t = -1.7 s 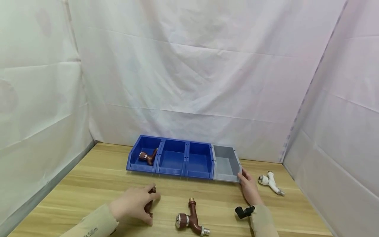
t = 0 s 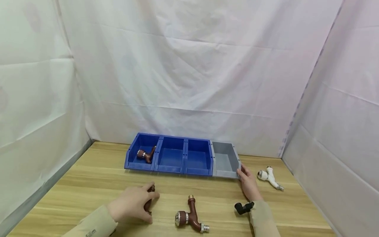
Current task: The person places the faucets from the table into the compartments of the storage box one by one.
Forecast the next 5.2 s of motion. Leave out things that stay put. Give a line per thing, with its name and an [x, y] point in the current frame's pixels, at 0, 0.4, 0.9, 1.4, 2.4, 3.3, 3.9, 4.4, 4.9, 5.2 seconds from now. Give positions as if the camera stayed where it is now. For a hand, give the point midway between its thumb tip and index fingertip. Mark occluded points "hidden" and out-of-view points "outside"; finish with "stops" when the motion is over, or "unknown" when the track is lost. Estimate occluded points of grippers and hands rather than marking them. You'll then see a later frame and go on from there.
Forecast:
brown faucet with chrome knob: [148, 202] [147, 201] [148, 201] [148, 201] [149, 199] [151, 198] [153, 196] [155, 195] stops
left hand: [155, 211] [154, 210] [152, 211] [152, 210] [153, 212] [154, 211] [156, 208] [158, 206] [159, 204] [160, 203]

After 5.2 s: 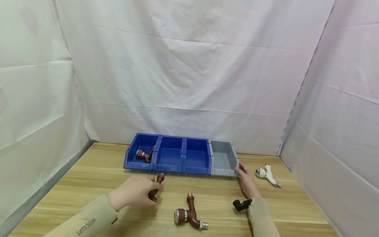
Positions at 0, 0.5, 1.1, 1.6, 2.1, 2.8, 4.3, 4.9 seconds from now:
brown faucet with chrome knob: [155, 190] [156, 188] [158, 184] [160, 181] [160, 180] [162, 177] [164, 170] [164, 167]
left hand: [159, 201] [160, 200] [161, 195] [162, 192] [164, 190] [166, 189] [168, 180] [168, 178]

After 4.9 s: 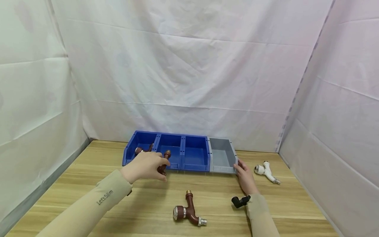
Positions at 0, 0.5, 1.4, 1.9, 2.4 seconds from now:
brown faucet with chrome knob: [162, 165] [164, 163] [165, 160] [165, 158] [165, 157]
left hand: [167, 176] [169, 173] [170, 170] [170, 168] [171, 167]

